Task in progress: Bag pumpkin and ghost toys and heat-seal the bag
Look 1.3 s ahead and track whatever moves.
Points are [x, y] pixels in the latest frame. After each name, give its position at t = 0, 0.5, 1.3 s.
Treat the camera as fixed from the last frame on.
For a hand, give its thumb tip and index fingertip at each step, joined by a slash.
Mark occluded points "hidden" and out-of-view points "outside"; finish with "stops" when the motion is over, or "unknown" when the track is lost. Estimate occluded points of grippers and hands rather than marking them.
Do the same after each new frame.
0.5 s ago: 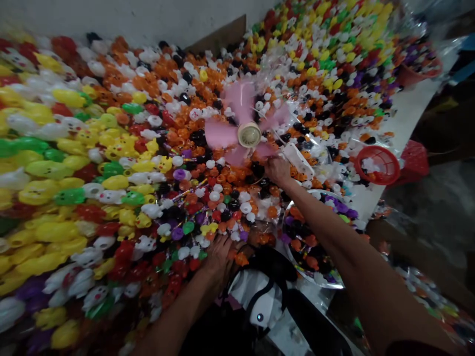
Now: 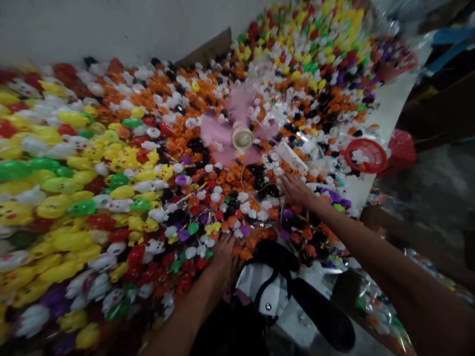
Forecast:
right hand: [281, 186]/[278, 178] [258, 187]/[254, 178] [298, 168]/[303, 165]

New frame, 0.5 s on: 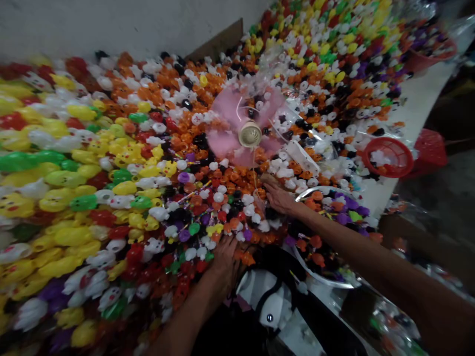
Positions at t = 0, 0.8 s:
right hand: [267, 191]/[263, 182] [311, 172]/[317, 169]

